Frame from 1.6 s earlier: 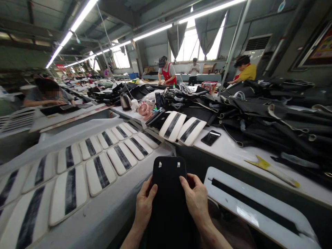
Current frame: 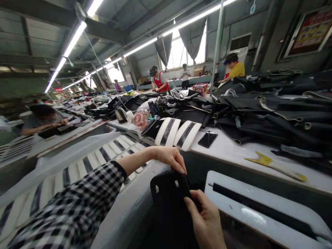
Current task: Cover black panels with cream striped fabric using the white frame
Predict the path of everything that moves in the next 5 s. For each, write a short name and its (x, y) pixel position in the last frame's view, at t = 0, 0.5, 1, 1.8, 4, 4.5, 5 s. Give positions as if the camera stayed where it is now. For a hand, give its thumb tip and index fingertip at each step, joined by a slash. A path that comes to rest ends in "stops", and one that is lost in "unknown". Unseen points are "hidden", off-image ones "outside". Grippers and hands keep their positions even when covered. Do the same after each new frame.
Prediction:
black leather bag piece with metal studs: (172, 211) (174, 209) (170, 213) (167, 221) hidden hidden (171, 223)
left hand: (184, 174)/(187, 174) (184, 179)/(188, 178) (177, 177)/(182, 184) (166, 181)/(163, 179) unknown
right hand: (187, 197)/(186, 200) (187, 197)/(186, 201) (185, 200)/(183, 203) (195, 235)/(193, 211) unknown

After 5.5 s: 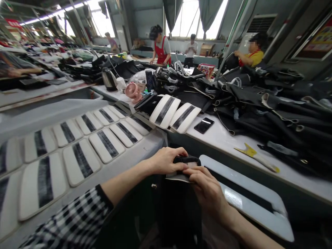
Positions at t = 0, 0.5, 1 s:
black leather bag piece with metal studs: (179, 204) (183, 195) (187, 201)
right hand: (194, 180)/(188, 184) (195, 218)/(183, 216) (200, 225)/(190, 219)

